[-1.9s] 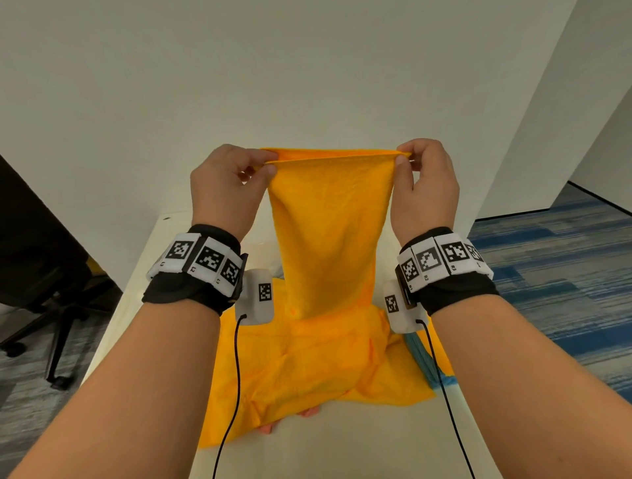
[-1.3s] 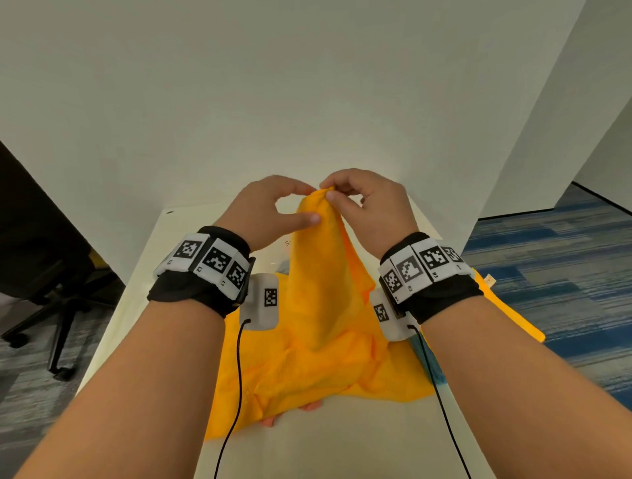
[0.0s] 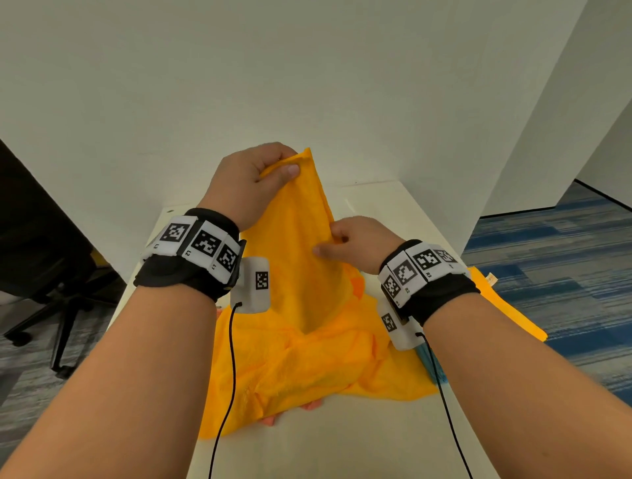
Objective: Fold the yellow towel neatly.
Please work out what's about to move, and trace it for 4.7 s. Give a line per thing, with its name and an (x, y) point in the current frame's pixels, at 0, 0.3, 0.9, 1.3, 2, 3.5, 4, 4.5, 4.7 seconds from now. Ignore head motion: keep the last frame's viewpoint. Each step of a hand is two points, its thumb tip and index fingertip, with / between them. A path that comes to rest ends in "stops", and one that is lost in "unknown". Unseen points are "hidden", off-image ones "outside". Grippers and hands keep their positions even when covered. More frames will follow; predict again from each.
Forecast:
yellow towel: (292, 247) (285, 243) (283, 252) (287, 267) (292, 271) (325, 291) (329, 286) (343, 273) (345, 269)
left hand: (293, 161)/(299, 158) (252, 139)/(256, 136) (208, 143)/(211, 143) (182, 181)/(177, 183) (176, 218)/(172, 226) (322, 238)/(315, 235) (304, 239)/(328, 236) (317, 263)/(311, 248) (315, 269)/(309, 246)
right hand: (312, 246)/(337, 255) (331, 289)/(358, 290) (358, 295)/(372, 301) (377, 263)/(393, 272) (401, 234)/(404, 240) (325, 229)/(327, 232) (330, 225)/(330, 228) (346, 209)/(341, 208) (353, 207)/(347, 204)

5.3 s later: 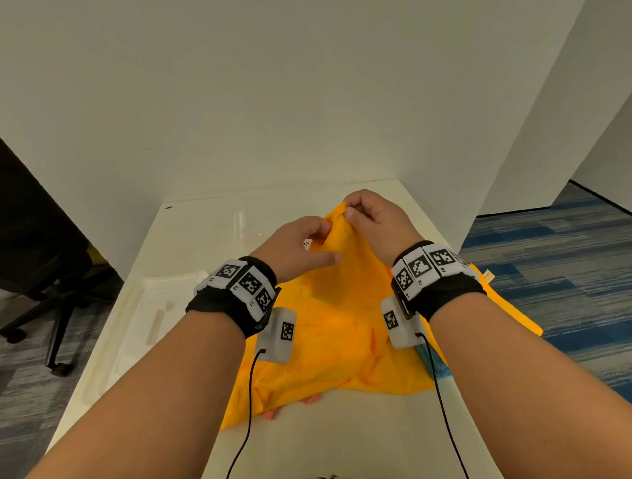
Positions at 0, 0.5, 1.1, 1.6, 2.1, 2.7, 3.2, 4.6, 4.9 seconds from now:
yellow towel: (351, 269) (352, 272) (339, 260) (331, 259) (408, 281) (489, 297) (479, 298) (488, 303) (488, 303)
left hand: (340, 254)/(334, 235) (324, 283)/(289, 283) (293, 231)/(282, 230) (290, 221)/(281, 228) (348, 233)/(345, 230) (409, 261)/(403, 266) (412, 269)/(394, 272) (428, 319)/(398, 295) (388, 304)/(369, 294)
right hand: (349, 209)/(342, 207) (371, 205)/(364, 206) (392, 205)/(386, 207) (393, 213)/(389, 209) (452, 220)/(450, 217) (499, 249)/(493, 249) (473, 289)/(479, 295) (505, 291)/(517, 289) (457, 272)/(463, 267)

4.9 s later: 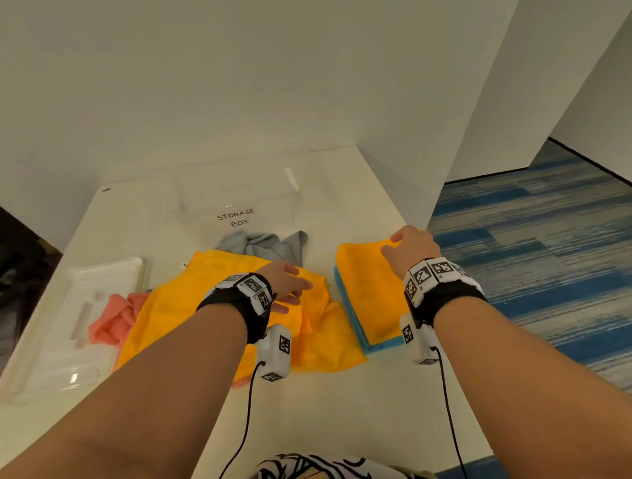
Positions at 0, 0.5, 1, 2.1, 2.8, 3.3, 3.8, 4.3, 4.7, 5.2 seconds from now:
yellow towel: (212, 301) (212, 301) (199, 321) (165, 304) (193, 269) (199, 263) (196, 248) (205, 231) (209, 260) (187, 273)
left hand: (311, 283)/(297, 273) (204, 295)/(195, 293) (178, 316)/(167, 315) (233, 256)/(220, 256) (240, 219)/(234, 219) (234, 187)/(236, 182) (182, 224)/(198, 219) (179, 189)/(180, 198) (202, 194)/(207, 207) (211, 205)/(223, 214)
right hand: (386, 246)/(395, 240) (285, 271)/(294, 267) (277, 316)/(298, 311) (221, 215)/(229, 208) (260, 204)/(265, 213) (254, 180)/(257, 192) (253, 165)/(257, 183) (342, 131)/(333, 155) (285, 172)/(290, 184) (224, 219)/(236, 214)

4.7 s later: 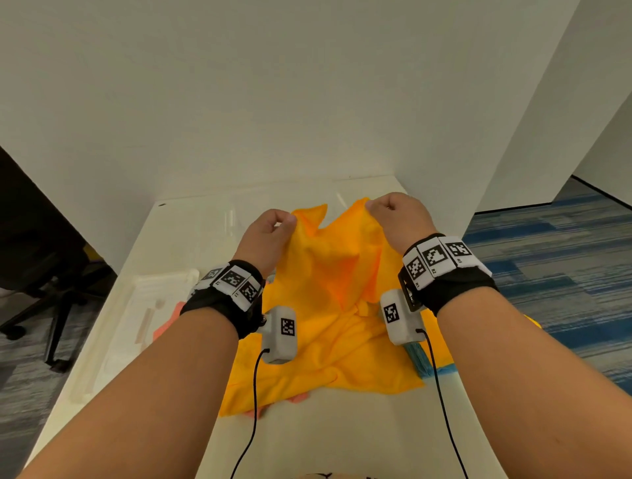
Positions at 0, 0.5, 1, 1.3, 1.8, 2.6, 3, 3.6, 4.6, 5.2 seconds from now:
yellow towel: (331, 272) (323, 282) (323, 280) (301, 264) (291, 253) (325, 275) (324, 275) (324, 272) (334, 260) (325, 246)
left hand: (292, 214)/(295, 225) (302, 224)/(312, 233) (312, 225)/(311, 235) (207, 189)/(209, 195) (167, 190)/(171, 197) (323, 228)/(316, 232) (323, 233)/(322, 231) (307, 235)/(316, 216) (260, 196)/(262, 200) (272, 166)/(270, 165)
right hand: (370, 198)/(368, 208) (318, 237)/(322, 233) (328, 231)/(330, 230) (350, 247)/(356, 233) (384, 217)/(392, 239) (331, 217)/(328, 228) (329, 217)/(326, 233) (331, 221)/(327, 218) (387, 174)/(383, 170) (387, 165)/(382, 158)

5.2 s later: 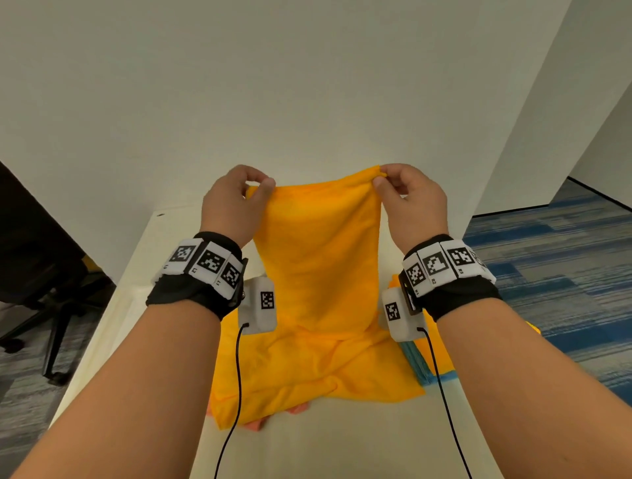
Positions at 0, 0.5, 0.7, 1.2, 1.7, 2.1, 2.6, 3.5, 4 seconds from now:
yellow towel: (322, 255) (322, 268) (313, 270) (297, 270) (279, 245) (282, 236) (279, 245) (293, 262) (294, 255)
left hand: (268, 177)/(266, 175) (312, 211)/(313, 209) (302, 202)/(311, 201) (289, 173)/(295, 169) (277, 141)/(280, 138) (251, 114)/(255, 110) (194, 143)/(198, 141) (174, 210)/(173, 212) (176, 209)/(175, 211)
right hand: (381, 175)/(377, 167) (326, 206)/(327, 197) (321, 215)/(332, 206) (312, 233)/(324, 221) (314, 267)/(315, 265) (322, 295)/(337, 296) (373, 270)/(388, 284) (399, 233)/(403, 251) (408, 222)/(414, 244)

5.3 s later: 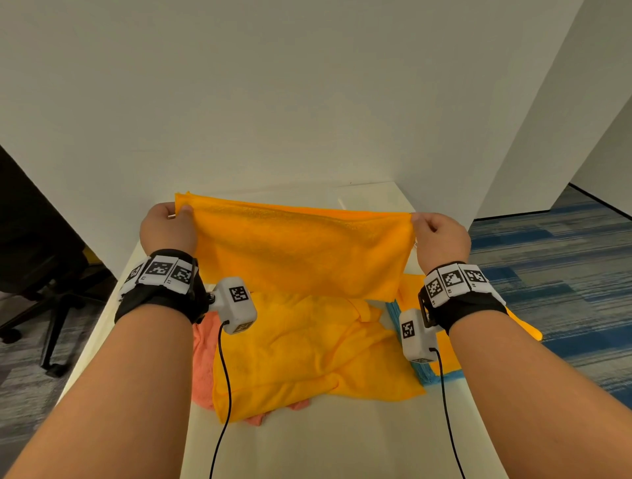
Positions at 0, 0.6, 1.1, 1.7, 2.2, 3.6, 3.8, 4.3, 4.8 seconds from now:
yellow towel: (300, 251) (303, 254) (317, 273) (331, 281) (330, 283) (328, 279) (326, 277) (323, 281) (317, 286)
left hand: (180, 205)/(177, 203) (180, 208)/(180, 209) (253, 215)/(250, 224) (328, 235)/(320, 234) (317, 226)/(321, 232) (316, 223)/(320, 228) (318, 219)/(322, 226) (310, 213)/(309, 228) (313, 234)/(315, 232)
right hand: (420, 213)/(408, 225) (428, 210)/(426, 204) (381, 208)/(384, 202) (334, 218)/(341, 214) (328, 223)/(335, 207) (334, 224)/(345, 202) (330, 221)/(340, 198) (336, 221)/(334, 199) (329, 247)/(323, 214)

